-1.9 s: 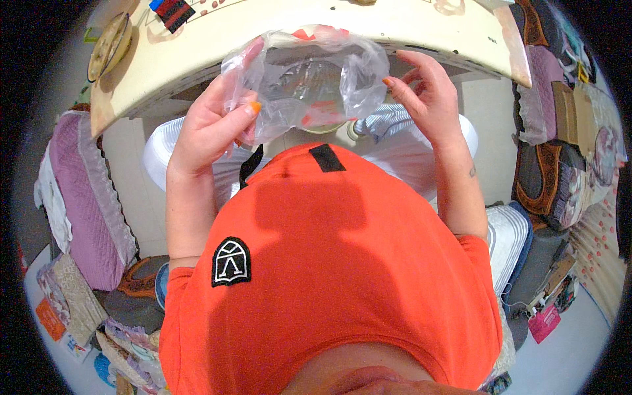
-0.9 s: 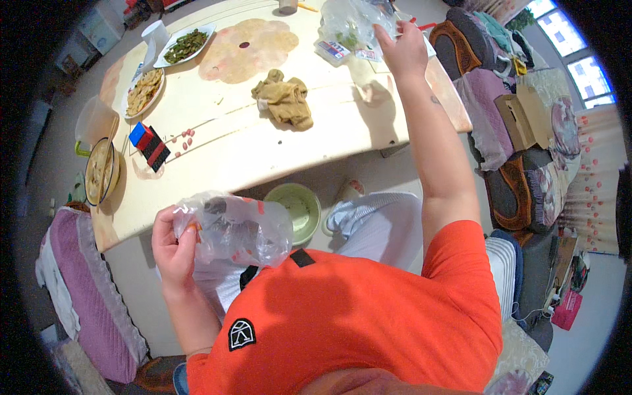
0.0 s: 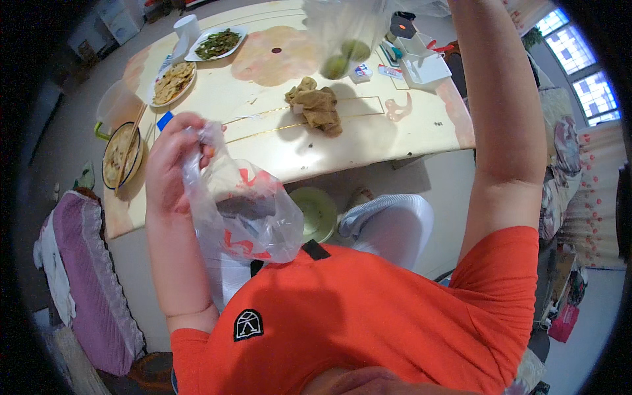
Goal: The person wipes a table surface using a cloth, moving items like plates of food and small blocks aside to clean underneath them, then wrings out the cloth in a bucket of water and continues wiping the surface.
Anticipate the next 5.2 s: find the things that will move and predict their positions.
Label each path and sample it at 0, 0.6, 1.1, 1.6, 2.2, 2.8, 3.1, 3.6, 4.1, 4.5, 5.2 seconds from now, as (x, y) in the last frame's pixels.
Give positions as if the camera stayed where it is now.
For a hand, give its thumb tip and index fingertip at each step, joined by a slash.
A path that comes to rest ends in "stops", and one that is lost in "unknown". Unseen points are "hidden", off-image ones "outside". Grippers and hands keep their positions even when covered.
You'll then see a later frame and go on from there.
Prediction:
plastic bag with red print: (247, 207) (284, 176) (265, 226) (275, 227) (277, 216) (285, 210) (254, 207) (246, 228) hidden hidden hidden
clear plastic bag: (344, 35) (272, 89) (293, 101) (303, 121) (357, 145) (349, 155) (274, 120) (284, 177) (293, 193) (294, 187) (291, 195)
pair of green citrus fruits: (346, 58) hidden hidden hidden (315, 108) (323, 101) (380, 158) (380, 44) (368, 51) (372, 54) (372, 54)
left hand: (196, 132)/(203, 119) (240, 42)/(249, 57) (247, 112)/(258, 108) (264, 127)/(266, 114) (277, 129)/(262, 116) (262, 124)/(266, 127) (194, 136)/(194, 140) (207, 149)/(213, 140) (210, 151)/(216, 142) (217, 141)/(228, 133) (289, 185)/(289, 159)

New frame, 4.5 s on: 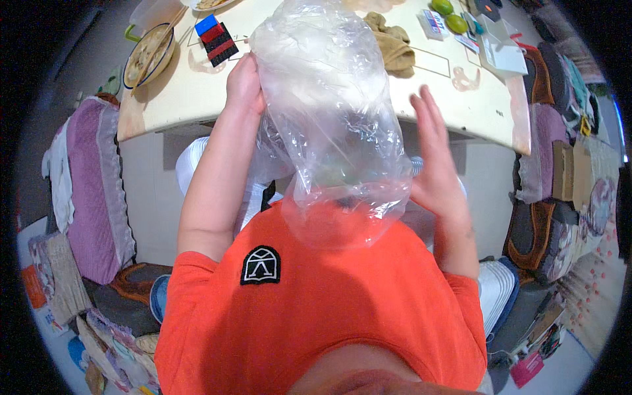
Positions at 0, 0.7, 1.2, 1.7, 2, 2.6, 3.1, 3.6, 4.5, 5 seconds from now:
plastic bag with red print: hidden hidden (316, 114) (460, 100) (453, 96) (460, 108) (464, 105) (469, 105) (502, 93) (500, 99)
clear plastic bag: (331, 118) (330, 118) (195, 9) (227, 38) (305, 107) (384, 85) (390, 84) (397, 87) (440, 116) (358, 154)
white open box: (504, 51) (504, 51) (504, 51) (504, 51) (504, 51) (504, 51) (503, 57) (490, 49) hidden hidden
left hand: (257, 51)/(272, 45) (330, 108)/(339, 80) (254, 0)/outside (207, 52)/(207, 39) (324, 105)/(370, 80) (412, 104)/(437, 99) (418, 97)/(442, 93) (431, 99)/(457, 96) (452, 77)/(456, 67) (342, 126)/(328, 93)
right hand: (385, 177)/(415, 98) (381, 123)/(393, 78) (362, 148)/(373, 111) (505, 127)/(500, 118) (486, 103)/(481, 98) (448, 90)/(458, 74) (521, 74)/(527, 83) (512, 62)/(512, 65) (539, 120)/(533, 107) (412, 143)/(416, 137)

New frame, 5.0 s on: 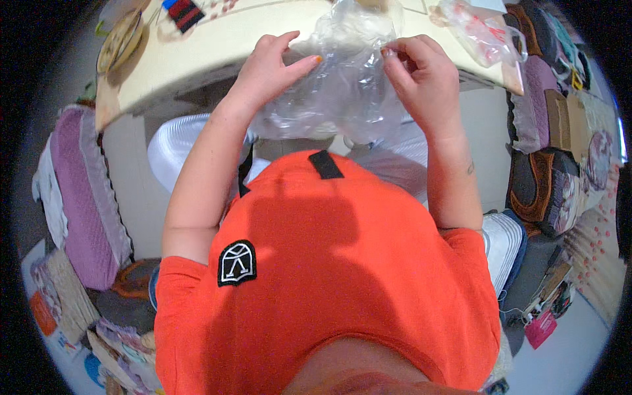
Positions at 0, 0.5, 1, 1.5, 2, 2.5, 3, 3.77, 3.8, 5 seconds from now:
clear plastic bag: (336, 84) (330, 81) (310, 97) (311, 104) (308, 116) (320, 113) (315, 110) stops
left hand: (315, 62)/(297, 35) (276, 71)/(281, 71) (307, 87)/(318, 74) (280, 96)/(281, 97) (269, 100)/(270, 94) (294, 107)/(297, 95) (308, 89)/(312, 78) (284, 118)/(284, 124) (282, 118)/(283, 124) (282, 123)/(286, 132)
right hand: (390, 57)/(393, 52) (327, 107)/(321, 98) (333, 130)/(328, 124) (313, 121)/(309, 115) (306, 126)/(309, 107) (318, 117)/(316, 114) (331, 96)/(336, 87) (346, 96)/(353, 95) (344, 95)/(352, 91) (344, 104)/(351, 100)

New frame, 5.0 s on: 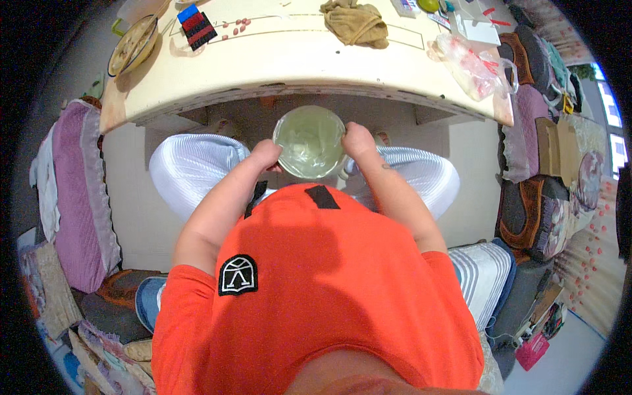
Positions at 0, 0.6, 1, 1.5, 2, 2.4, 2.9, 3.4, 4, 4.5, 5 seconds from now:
clear plastic bag: (310, 143) (308, 133) (314, 133) (306, 132) (306, 132) (306, 132) (306, 132) (309, 137) (307, 146) (302, 153) (299, 138)
small green bucket: (310, 141) (308, 132) (313, 132) (306, 131) (306, 131) (306, 131) (306, 131) (309, 135) (307, 144) (301, 151) (299, 137)
tan cloth: (355, 24) (355, 24) (355, 24) (355, 24) (347, 13) (343, 12) (347, 15) (348, 18) outside outside (293, 74)
left hand: (280, 150)/(284, 159) (287, 144)/(284, 134) (266, 161)/(272, 143) (235, 85)/(242, 72) (266, 26)/(271, 18) (271, 15)/(272, 14) (331, 37)/(331, 28) (289, 139)/(277, 140) (284, 148)/(286, 154) (279, 147)/(280, 151) (275, 144)/(281, 145)
right hand: (341, 136)/(348, 132) (336, 129)/(349, 125) (340, 143)/(343, 136) (354, 18)/(371, 2) (343, 21)/(352, 11) (341, 19)/(351, 10) (372, 21)/(368, 22) (360, 9)/outside outside outside (291, 87)/(278, 88)

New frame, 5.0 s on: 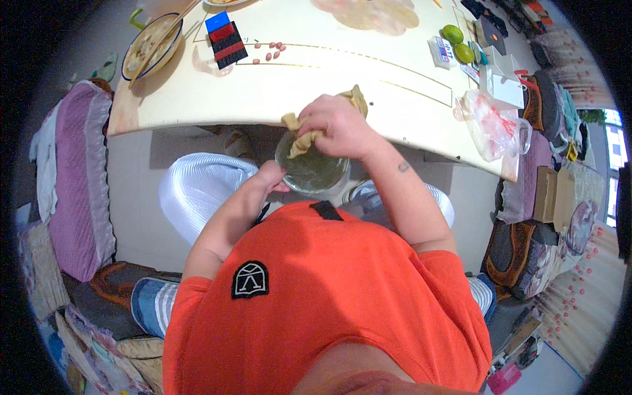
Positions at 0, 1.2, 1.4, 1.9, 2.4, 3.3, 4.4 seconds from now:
small green bucket: (312, 166) (310, 153) stops
tan cloth: (324, 120) (362, 73) (377, 73) stops
left hand: (288, 170)/(294, 171) (290, 166)/(293, 169) (301, 171)/(288, 179) (288, 44)/(262, 42) (288, 39)/(278, 40) (302, 48)/(288, 51) (158, 11)/(158, 10)
right hand: (320, 134)/(307, 133) (375, 95)/(370, 75) (383, 91)/(386, 74) stops

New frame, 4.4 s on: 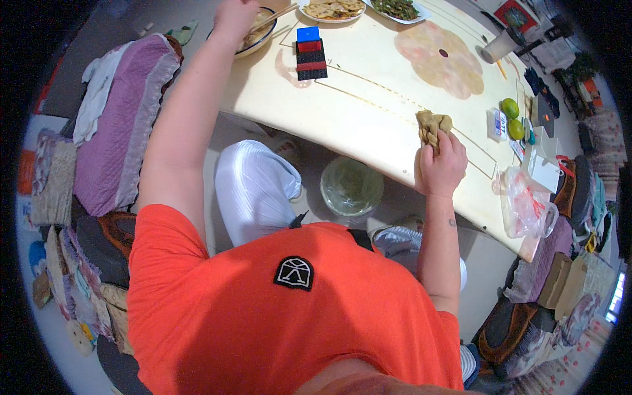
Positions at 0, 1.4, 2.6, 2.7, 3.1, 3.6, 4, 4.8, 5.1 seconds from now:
clear plastic bag: (352, 188) (352, 188) (350, 192) (351, 191) (350, 190) (346, 197) (341, 198) (337, 206) (355, 194)
small green bucket: (352, 186) (352, 186) (351, 190) (351, 189) (350, 188) (347, 196) (342, 196) (338, 205) (356, 192)
tan cloth: (433, 129) (436, 125) (345, 79) (354, 97) (410, 79) (365, 134) (387, 172) (366, 172) (441, 146)
left hand: (257, 1)/(257, 1) (436, 169)/(440, 165) (317, 170)/(309, 157) (316, 172)/(308, 160) (324, 186)/(318, 185) (321, 193)/(321, 198) (319, 190)/(323, 192) (326, 190)/(327, 192) (333, 199)/(325, 200)
right hand: (433, 146)/(440, 132) (434, 141)/(441, 131) (342, 85)/(332, 83) (353, 105)/(342, 104) (411, 81)/(403, 73) (363, 138)/(352, 133) (389, 180)/(382, 174) (355, 184)/(352, 170) (430, 171)/(435, 156)

